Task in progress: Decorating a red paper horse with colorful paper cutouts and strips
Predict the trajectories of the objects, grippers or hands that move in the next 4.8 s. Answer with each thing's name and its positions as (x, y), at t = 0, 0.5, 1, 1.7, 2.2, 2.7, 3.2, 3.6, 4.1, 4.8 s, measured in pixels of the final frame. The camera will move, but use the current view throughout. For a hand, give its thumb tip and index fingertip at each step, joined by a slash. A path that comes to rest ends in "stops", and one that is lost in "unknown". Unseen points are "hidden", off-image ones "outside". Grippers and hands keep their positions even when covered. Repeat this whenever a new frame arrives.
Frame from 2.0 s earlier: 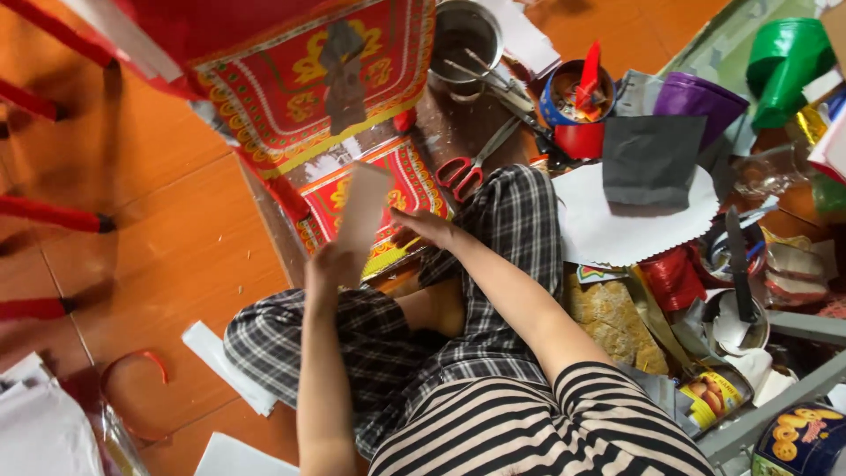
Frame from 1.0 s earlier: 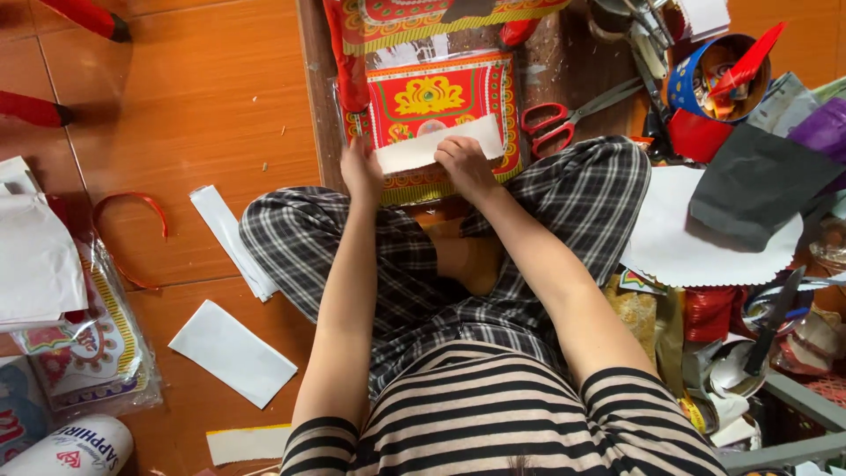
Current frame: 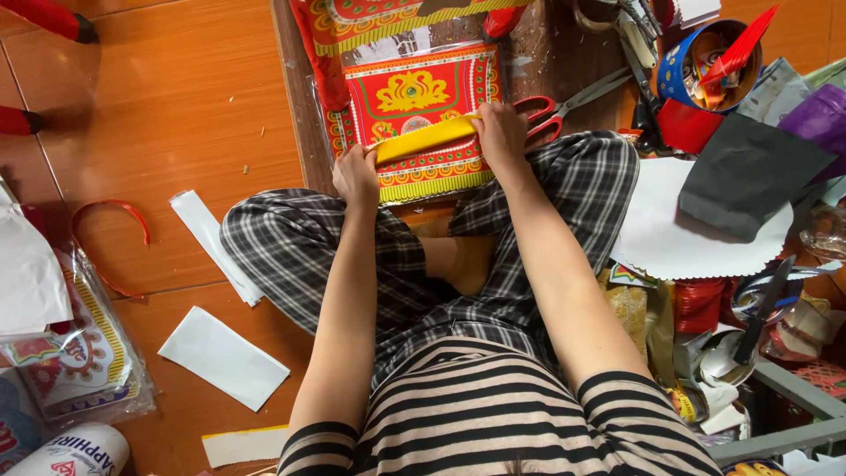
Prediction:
yellow paper strip with white back: (423, 138) (424, 136) (433, 131) (427, 134) (429, 137) (410, 138) (415, 140) (439, 132) (438, 161) (396, 213)
left hand: (378, 151)/(371, 158) (374, 151)/(361, 148) (405, 147)/(382, 132) (403, 147)/(369, 132) (401, 153)/(376, 137) (362, 167)/(335, 148) (351, 156)/(344, 143) (406, 158)/(392, 134) (419, 157)/(426, 121) (347, 126)/(366, 118)
right hand: (473, 119)/(479, 117) (472, 116)/(482, 114) (469, 110)/(481, 110) (400, 167)/(401, 159) (415, 161)/(417, 155) (457, 146)/(459, 148) (469, 140)/(472, 138) (476, 143)/(475, 141) (474, 139)/(466, 143) (465, 246)/(474, 266)

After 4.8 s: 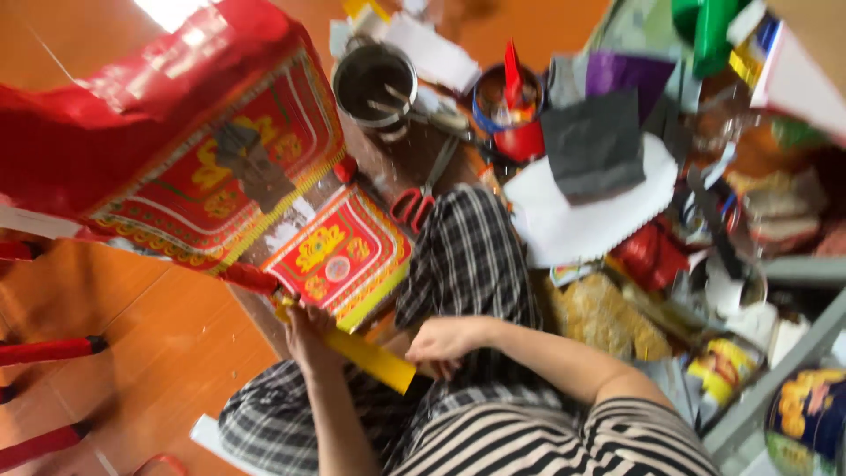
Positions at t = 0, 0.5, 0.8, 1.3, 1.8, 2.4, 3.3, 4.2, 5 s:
yellow paper strip with white back: (354, 349) (349, 350) (355, 349) (359, 359) (346, 365) (334, 342) (319, 338) (311, 324) (307, 305)
black-handled scissors: (481, 144) (481, 144) (467, 142) (484, 171) (482, 182) (348, 373) (344, 382) (335, 374) (337, 366)
left hand: (282, 308)/(294, 295) (301, 307)/(295, 292) (305, 306)/(316, 298) (302, 319)/(308, 309) (288, 325)/(299, 324) (294, 306)/(304, 313) (286, 321)/(301, 326) (286, 327)/(308, 329) (301, 322)/(316, 322)
right hand: (412, 344)/(430, 357) (501, 162)/(491, 142) (498, 161)/(487, 129) (504, 174)/(497, 157) (482, 199)/(485, 170) (385, 383)/(355, 317) (376, 395)/(349, 327) (366, 386)/(351, 338) (373, 384)/(355, 330)

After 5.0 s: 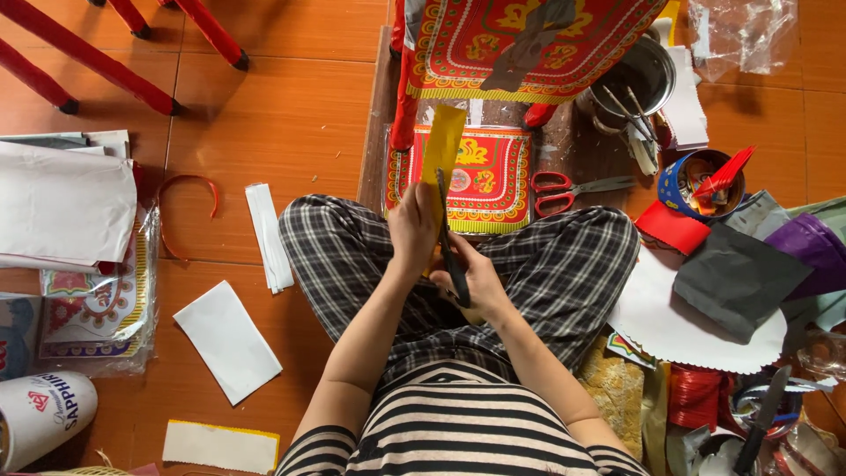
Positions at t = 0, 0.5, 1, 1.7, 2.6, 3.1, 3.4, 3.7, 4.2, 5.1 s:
yellow paper strip with white back: (438, 178) (435, 184) (431, 177) (433, 175) (436, 194) (440, 199) (436, 197) (431, 196) (408, 192) (478, 197)
black-handled scissors: (448, 243) (447, 245) (456, 259) (456, 250) (451, 259) (451, 257) (451, 264) (449, 259) (551, 235) (602, 173)
left hand: (424, 187)/(428, 197) (424, 188)/(429, 193) (428, 179)/(428, 190) (419, 167)/(429, 186) (420, 183)/(427, 202) (421, 188)/(434, 214) (425, 184)/(431, 209) (415, 181)/(427, 205) (408, 193)/(409, 184) (444, 224)/(450, 214)
right hand: (425, 281)/(441, 231) (426, 277)/(440, 236) (424, 274)/(439, 225) (427, 282)/(445, 222) (426, 296)/(440, 236) (425, 286)/(445, 242) (429, 295)/(448, 239) (424, 288)/(446, 240) (542, 251)/(550, 224) (484, 194)/(491, 172)

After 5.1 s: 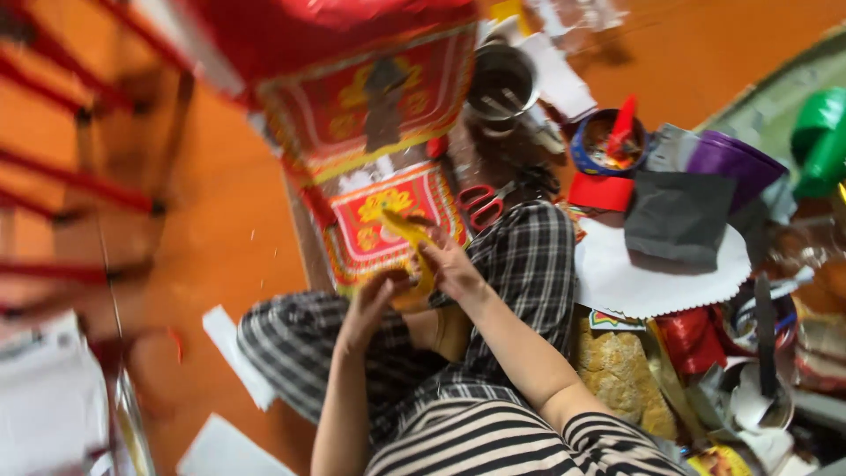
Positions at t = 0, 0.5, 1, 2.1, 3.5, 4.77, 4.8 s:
yellow paper strip with white back: (414, 246) (395, 271) (393, 270) (413, 254) (387, 278) (411, 220) (413, 221)
yellow paper strip with white back: hidden hidden hidden hidden hidden (297, 426) (262, 431)
left hand: (393, 283)/(399, 270) (368, 269)/(366, 235) (362, 275)/(367, 236) (397, 304)/(392, 297) (398, 298)/(374, 263) (273, 404)/(252, 404) (281, 384)/(261, 381)
right hand: (416, 242)/(415, 220) (408, 277)/(400, 231) (403, 285)/(393, 243) (420, 210)/(424, 209) (385, 283)/(382, 281) (398, 227)/(400, 209) (400, 231)/(400, 216)

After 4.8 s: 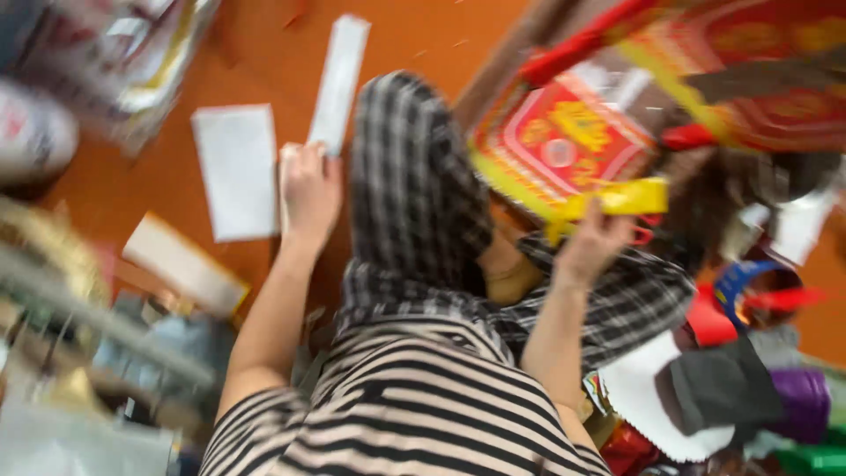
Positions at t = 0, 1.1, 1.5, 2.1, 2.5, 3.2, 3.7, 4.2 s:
yellow paper strip with white back: (612, 202) (542, 176) (544, 171) (529, 150) (530, 145) (529, 147) (531, 143) (523, 142)
yellow paper strip with white back: (287, 185) hidden hidden hidden (290, 207) stops
thin glue stick: hidden (802, 199) (795, 201) (719, 192) (647, 231) (578, 135) (561, 164) (601, 122)
left hand: (342, 174)/(332, 154) (536, 176)/(534, 173) (532, 193)/(533, 183) (514, 182)/(509, 172) (512, 170)/(509, 158) (508, 183)/(508, 168) stops
right hand: (590, 195)/(608, 184) (761, 196)/(768, 194) (752, 212)/(756, 209) (686, 203)/(685, 193) (604, 258)/(600, 251) (562, 185)/(572, 157) (546, 215)/(554, 190) (575, 177)/(584, 152)

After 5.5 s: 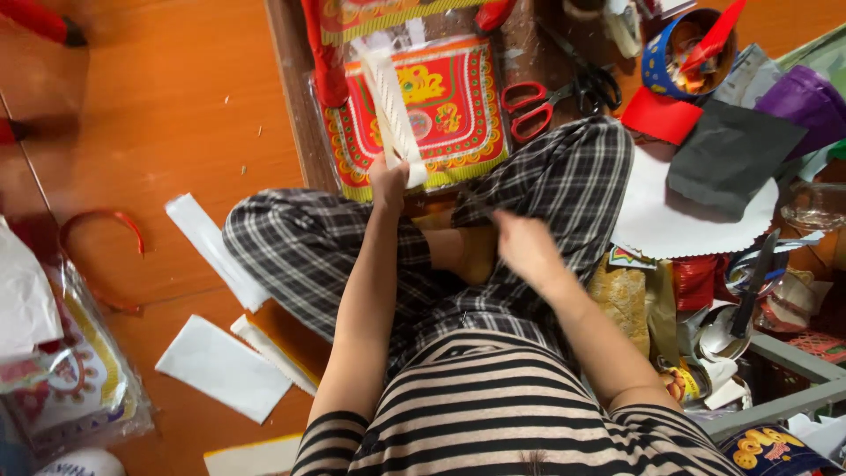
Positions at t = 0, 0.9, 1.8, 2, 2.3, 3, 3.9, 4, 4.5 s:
yellow paper strip with white back: (393, 116) (417, 108) (416, 122) (413, 119) (414, 123) (400, 108) (391, 107) (401, 131) (434, 164)
thin glue stick: (478, 208) (505, 137) (417, 115) (410, 93) (423, 159) (434, 187) hidden hidden hidden
left hand: (410, 162)/(397, 149) (425, 138)/(420, 137) (429, 164)/(421, 165) (419, 166)/(420, 163) (430, 167)/(422, 160) (400, 142)/(408, 139) (401, 140)/(403, 134) (399, 144)/(401, 140) (432, 197)/(421, 139)
right hand: (505, 228)/(495, 212) (514, 160)/(510, 137) (446, 151)/(431, 130) (433, 130)/(420, 106) (455, 195)/(439, 169) (473, 232)/(455, 208) (538, 69)/(525, 60) (456, 163)/(442, 145) (459, 168)/(444, 168)

